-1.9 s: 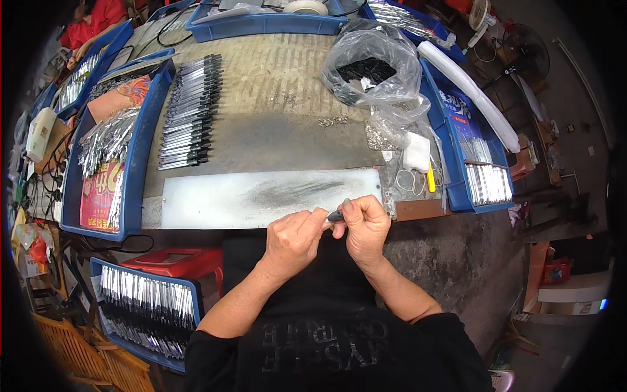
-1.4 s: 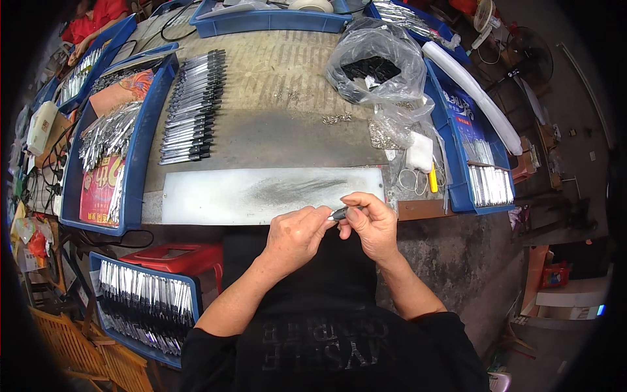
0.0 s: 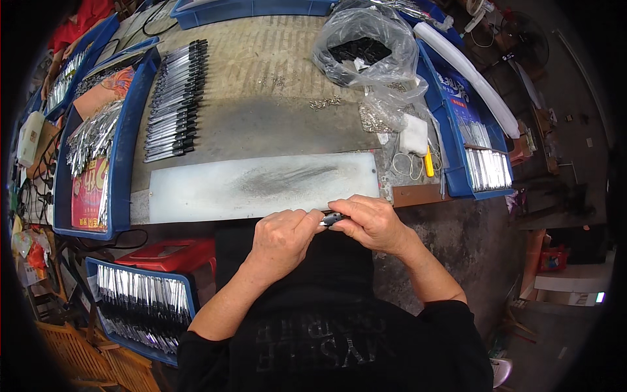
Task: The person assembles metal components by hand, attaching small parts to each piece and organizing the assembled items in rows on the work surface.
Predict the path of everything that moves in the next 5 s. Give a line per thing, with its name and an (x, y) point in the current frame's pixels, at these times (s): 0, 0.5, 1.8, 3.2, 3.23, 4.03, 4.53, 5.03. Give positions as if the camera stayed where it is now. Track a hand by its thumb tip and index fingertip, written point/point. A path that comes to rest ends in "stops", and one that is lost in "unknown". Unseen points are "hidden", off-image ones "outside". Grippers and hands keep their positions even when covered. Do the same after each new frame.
pair of silver metal compass legs: (322, 221) (324, 226) (324, 230) (326, 234) (326, 234) (325, 233) stops
black plastic compass head: (332, 219) (332, 223) (335, 229) (337, 233) (337, 233) (333, 234) (346, 219) (333, 231)
left hand: (319, 225)/(316, 218) (322, 227)/(318, 220) (325, 232)/(320, 226) (325, 236)/(318, 234) (326, 236)/(318, 234) (322, 236)/(317, 231) (321, 236)/(315, 227) (321, 236)/(313, 232)
right hand: (334, 225)/(335, 208) (333, 229)/(337, 214) (336, 239)/(339, 225) (338, 242)/(340, 226) (338, 242)/(339, 227) (339, 243)/(343, 229) (348, 227)/(349, 212) (336, 239)/(335, 222)

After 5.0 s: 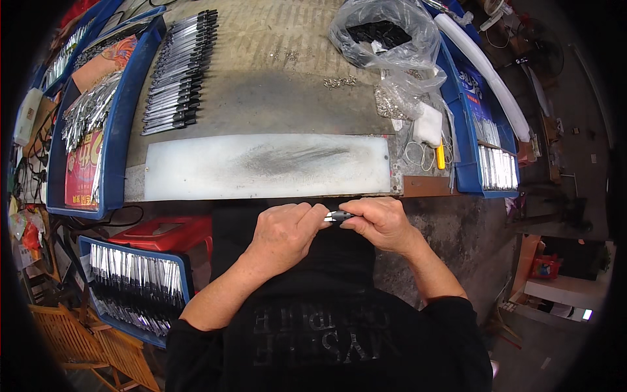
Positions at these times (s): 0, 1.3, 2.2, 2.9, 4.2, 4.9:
pair of silver metal compass legs: (327, 218) (328, 223) hidden hidden (311, 158) (311, 161)
black plastic compass head: (340, 217) (337, 222) (335, 215) (335, 202) (323, 157) (323, 159)
left hand: (328, 222)/(319, 216) (326, 225)/(322, 216) (325, 218)/(319, 212) (323, 206)/(319, 196) (310, 163)/(304, 156) (311, 167)/(305, 161)
right hand: (343, 225)/(344, 207) (338, 229)/(338, 209) (339, 222)/(340, 206) (339, 208)/(338, 190) (362, 83)/(363, 83) (365, 83)/(363, 85)

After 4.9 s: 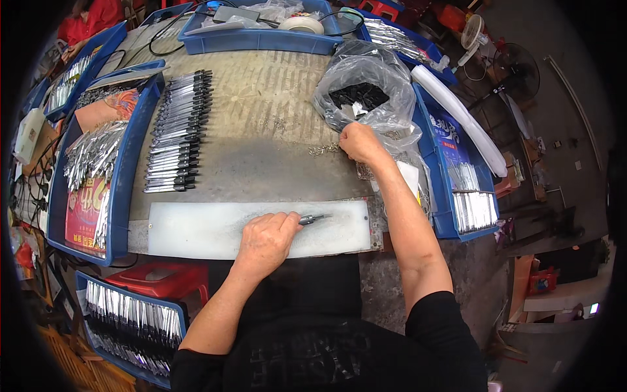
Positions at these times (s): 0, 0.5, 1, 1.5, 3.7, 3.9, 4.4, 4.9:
right hand: (347, 141)/(345, 143) (349, 138)/(346, 136) (314, 206)/(314, 204) (315, 212)/(313, 210) (339, 141)/(339, 141) (341, 141)/(341, 142) (335, 169)/(335, 174) (319, 216)/(320, 211)

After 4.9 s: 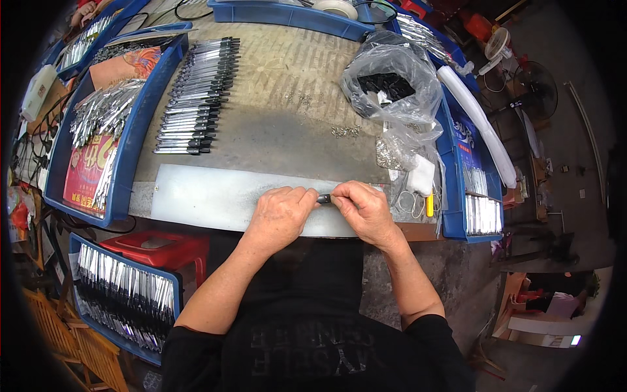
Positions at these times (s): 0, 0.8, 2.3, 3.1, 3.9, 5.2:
black plastic compass head: (324, 199) (323, 198) (325, 198) (324, 197) (321, 195) (324, 214)
left hand: (315, 206)/(308, 201) (316, 206)/(309, 198) (318, 206)/(312, 197) (316, 205)/(310, 198) (318, 203)/(310, 197) (316, 220)/(311, 218)
right hand: (336, 200)/(337, 194) (331, 198)/(334, 194) (335, 199)/(339, 198) (330, 202)/(339, 197) (328, 198)/(327, 189) (327, 209)/(330, 213)

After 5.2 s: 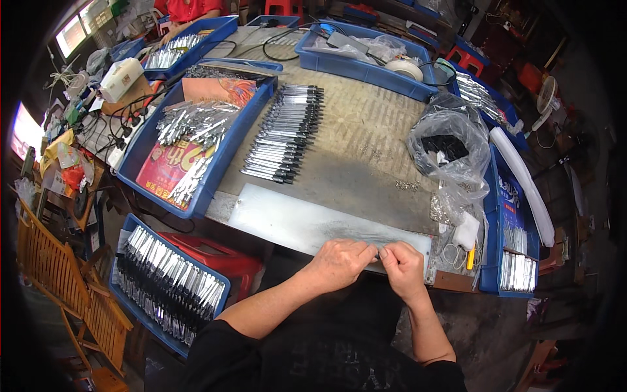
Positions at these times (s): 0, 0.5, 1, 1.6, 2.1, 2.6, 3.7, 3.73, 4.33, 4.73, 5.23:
pair of silver metal compass legs: hidden (311, 184) (285, 144) hidden hidden hidden hidden hidden hidden hidden hidden
black plastic compass head: (379, 252) (318, 185) (295, 145) hidden hidden hidden hidden hidden hidden hidden hidden
silver compass leg with knob: hidden hidden hidden hidden hidden hidden (335, 228) (342, 228) (360, 243) (327, 228) (326, 233)
left hand: (371, 256)/(367, 253) (310, 193)/(312, 180) (287, 147)/(288, 140) (287, 152)/(291, 140) (199, 151)/(195, 147) (189, 170)/(184, 169) (333, 200)/(338, 194) (342, 204)/(346, 198) (363, 237)/(363, 235) (329, 217)/(329, 218) (328, 223)/(327, 225)
right hand: (382, 248)/(384, 252) (381, 244)/(381, 239) (380, 246)/(379, 241) (380, 246)/(379, 242) (385, 245)/(383, 241) (386, 244)/(384, 240) (360, 249)/(355, 246) (358, 250)/(353, 247) (393, 262)/(394, 254) (507, 226)/(510, 225) (497, 242)/(498, 237)

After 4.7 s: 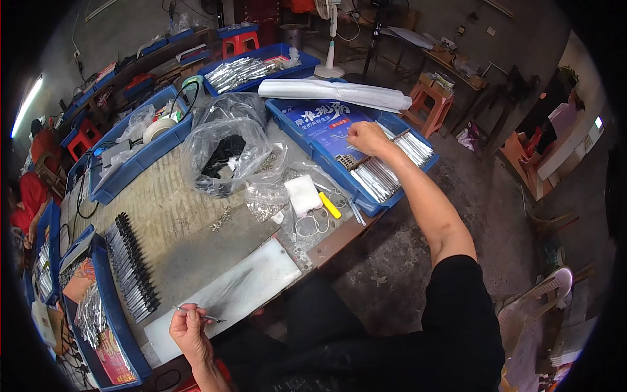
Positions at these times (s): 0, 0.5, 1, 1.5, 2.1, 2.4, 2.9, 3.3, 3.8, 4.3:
silver compass leg with knob: (199, 315) (206, 316) (209, 318) (211, 317) (251, 293) (246, 303) (245, 306) (249, 307) (252, 303) (253, 304)
flat silver compass leg with needle: hidden hidden (353, 150) (344, 122) (263, 273) (263, 303) (255, 299) stops
left hand: (191, 308)/(194, 306) (199, 309)/(202, 309) (204, 312)/(206, 313) (208, 311)/(210, 311) (248, 285)/(253, 281) (244, 294)/(248, 291) (241, 298)/(244, 292) (245, 298)/(247, 291) (247, 297)/(249, 291) (248, 297)/(252, 294)
right hand: (350, 140)/(353, 135) (362, 155)/(359, 149) (362, 155)/(361, 147) (345, 130)/(348, 128) (265, 280)/(267, 280) (258, 300)/(259, 307) (264, 308)/(265, 309) stops

